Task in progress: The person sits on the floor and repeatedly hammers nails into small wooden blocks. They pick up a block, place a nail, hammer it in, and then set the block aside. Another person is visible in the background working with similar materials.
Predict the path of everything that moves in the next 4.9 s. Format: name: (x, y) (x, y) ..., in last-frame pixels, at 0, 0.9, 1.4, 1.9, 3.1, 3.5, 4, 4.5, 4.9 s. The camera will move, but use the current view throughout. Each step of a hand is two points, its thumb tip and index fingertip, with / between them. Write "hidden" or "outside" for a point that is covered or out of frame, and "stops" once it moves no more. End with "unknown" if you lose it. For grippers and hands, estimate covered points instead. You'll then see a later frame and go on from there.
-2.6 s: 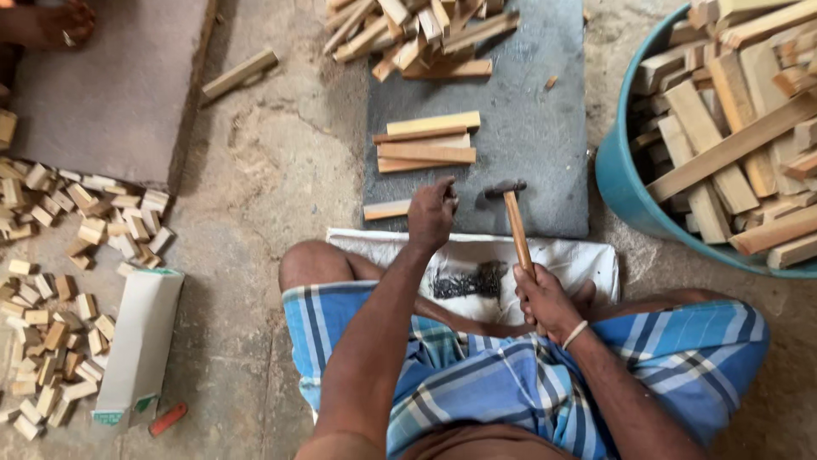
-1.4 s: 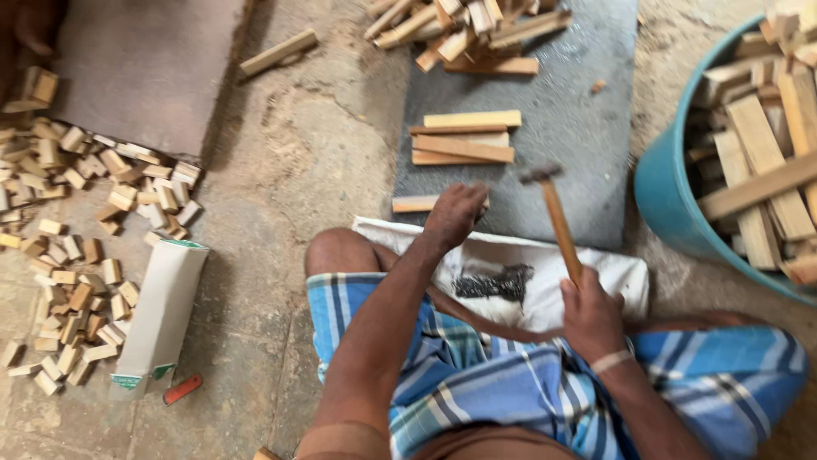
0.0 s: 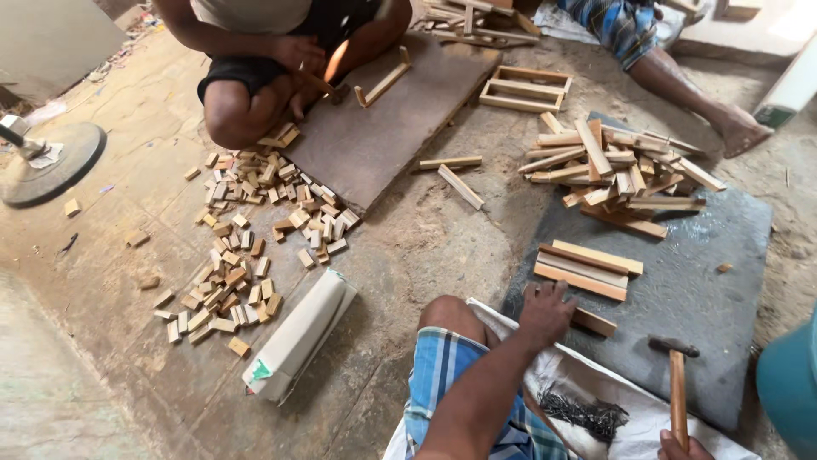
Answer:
hammer with wooden handle: (677, 387) (655, 390) (648, 383) (650, 391) (650, 395) (649, 395) (623, 383) (618, 378) (667, 400)
tan-brown wooden strip: (577, 316) (569, 320) (569, 320) (569, 320) (565, 317) (565, 319) (562, 319) (563, 318) (606, 298)
left hand: (570, 312)/(578, 297) (589, 426)/(595, 421) (594, 403)/(599, 388) (570, 341)/(580, 335) (580, 328)/(586, 310) (583, 334)/(591, 318) (582, 332)/(589, 314) (573, 326)/(579, 304) (587, 310)/(588, 295)
right hand: (648, 410)/(651, 426) (639, 423)/(637, 440) (631, 421)/(628, 433) (631, 437)/(626, 436) (631, 435)/(624, 433) (630, 438)/(625, 437) (635, 441)/(651, 443) (636, 438)/(651, 428) (651, 446)/(647, 458)

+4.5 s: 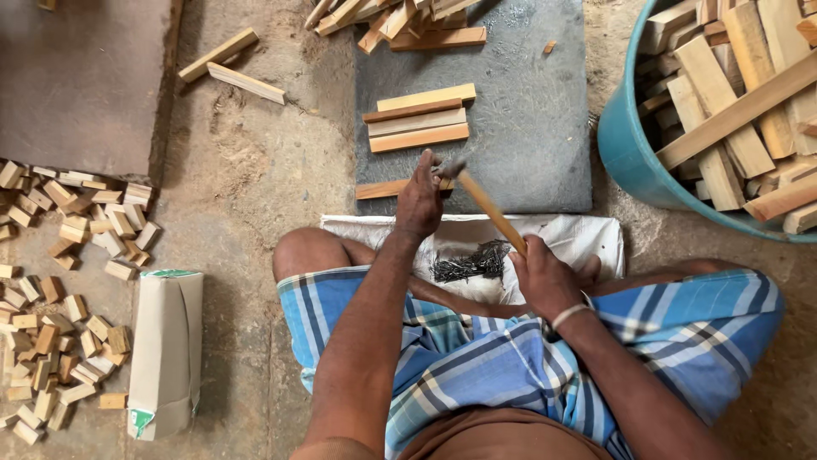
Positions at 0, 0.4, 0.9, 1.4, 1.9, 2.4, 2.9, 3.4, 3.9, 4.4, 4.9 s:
hammer with wooden handle: (488, 207) (534, 202) (531, 196) (532, 195) (495, 210) (512, 198) (511, 200) (494, 192) (546, 203) (529, 196) (530, 199)
tan-brown wooden strip: (402, 188) (425, 148) (403, 189) (403, 189) (403, 189) (403, 189) (403, 189) (392, 188) (394, 189) (387, 190) (216, 89)
left hand: (435, 177)/(430, 152) (437, 156)/(431, 140) (445, 217)/(443, 199) (468, 259)/(474, 250) (475, 248)/(475, 239) (455, 226)/(457, 211) (431, 181)/(425, 162) (442, 184)/(433, 168) (426, 185)/(420, 154) (422, 184)/(433, 170) (417, 163)/(408, 131)
right hand: (516, 253)/(527, 235) (533, 249)/(533, 259) (523, 238)/(521, 241) (528, 240)/(531, 248) (504, 253)/(505, 256) (510, 239)/(509, 234) (512, 247)/(509, 249) (513, 249)/(524, 233) (535, 254)/(547, 238) (527, 245)/(529, 249) (524, 244)/(526, 256)

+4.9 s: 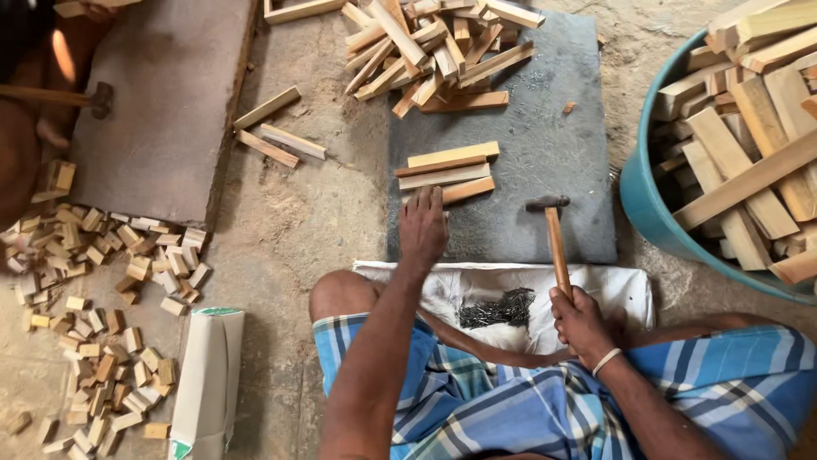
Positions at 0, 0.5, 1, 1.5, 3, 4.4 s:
hammer with wooden handle: (557, 247) (555, 239) (525, 245) (539, 245) (541, 243) (521, 256)
orange wooden strip: (451, 193) (454, 224) (436, 222) (436, 222) (431, 229) (432, 229)
left hand: (445, 211)/(437, 182) (439, 230)/(439, 225) (515, 307)/(518, 298) (499, 277)/(495, 274) (470, 220)/(471, 208) (509, 311)/(511, 304)
right hand: (551, 291)/(553, 303) (549, 285)/(553, 297) (535, 290)/(541, 305) (538, 290)/(544, 302) (558, 300)/(567, 293) (535, 304)/(536, 312)

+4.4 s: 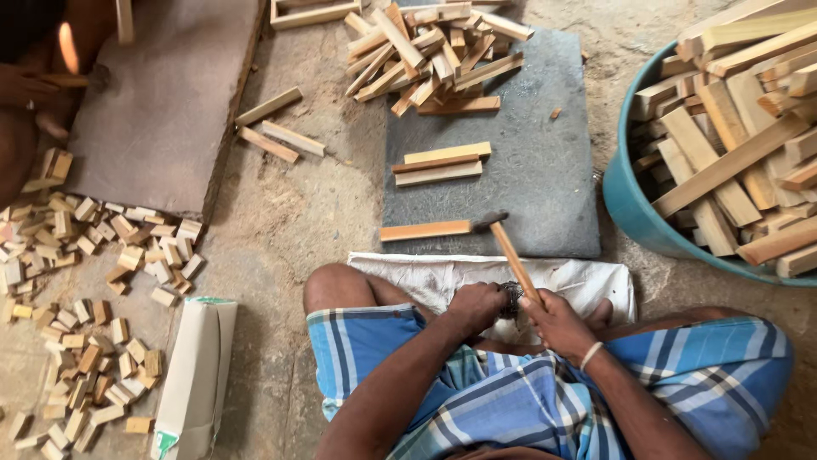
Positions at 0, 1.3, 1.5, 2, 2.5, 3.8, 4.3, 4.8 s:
hammer with wooden handle: (511, 256) (513, 247) (502, 256) (498, 253) (541, 247) (504, 248) (519, 247) (517, 244)
orange wooden strip: (425, 230) (416, 237) (417, 237) (418, 236) (282, 150) (282, 178) stops
left hand: (499, 311)/(501, 304) (460, 227)/(459, 214) (459, 229)/(459, 215) (456, 232)/(450, 210) (413, 179)/(415, 159) (498, 309)/(502, 303) (477, 302)/(488, 290) (480, 306)/(487, 299)
right hand: (525, 302)/(525, 311) (528, 298)/(535, 292) (527, 299)/(540, 291) (530, 298)/(541, 289) (540, 290)/(542, 306) (511, 295)/(510, 293) (510, 286)/(518, 294) (506, 287)/(508, 288)

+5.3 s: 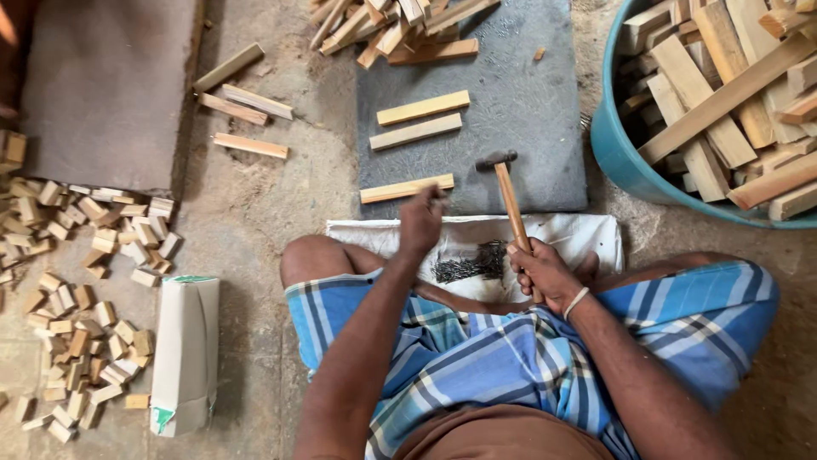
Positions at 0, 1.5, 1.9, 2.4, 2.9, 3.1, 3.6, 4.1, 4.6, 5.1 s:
hammer with wooden handle: (511, 204) (488, 206) (533, 197) (505, 199) (493, 206) (497, 205) (507, 202) (495, 201) (525, 211) (537, 218)
yellowish wooden strip with dark brown side: (406, 188) (404, 189) (402, 143) (403, 188) (403, 188) (403, 188) (395, 192) (395, 194) (397, 192) (289, 140)
left hand: (444, 203)/(444, 191) (441, 179)/(435, 160) (419, 153)/(407, 140) (469, 240)/(474, 230) (476, 251)/(484, 241) (465, 235)/(465, 221) (438, 179)/(437, 164) (440, 183)/(436, 169) (443, 193)/(427, 156) (375, 156)/(371, 131)
right hand: (509, 249)/(510, 254) (518, 254)/(532, 246) (529, 244)/(533, 257) (514, 247)/(517, 253) (504, 253)/(506, 256) (510, 250)/(508, 252) (513, 251)/(508, 252) (513, 254)/(523, 240) (521, 256)/(531, 245) (540, 266)/(542, 279)

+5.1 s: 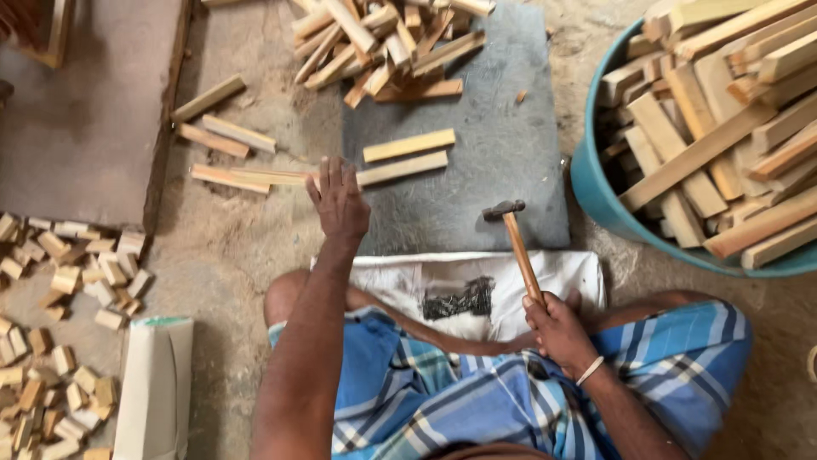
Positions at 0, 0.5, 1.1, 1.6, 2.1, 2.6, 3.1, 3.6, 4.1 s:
hammer with wooden handle: (520, 253) (516, 244) (484, 246) (482, 244) (491, 240) stops
yellowish wooden strip with dark brown side: (272, 176) (264, 162) stops
pale beige wooden strip: (402, 169) (420, 217) (392, 226) stops
left hand: (359, 190)/(355, 165) (391, 216)/(398, 209) (467, 296)/(476, 290) (454, 292)/(468, 280) (462, 288)/(468, 272) stops
right hand: (524, 301)/(526, 314) (515, 290)/(520, 301) (488, 287)/(492, 296) (487, 285)/(492, 293) stops

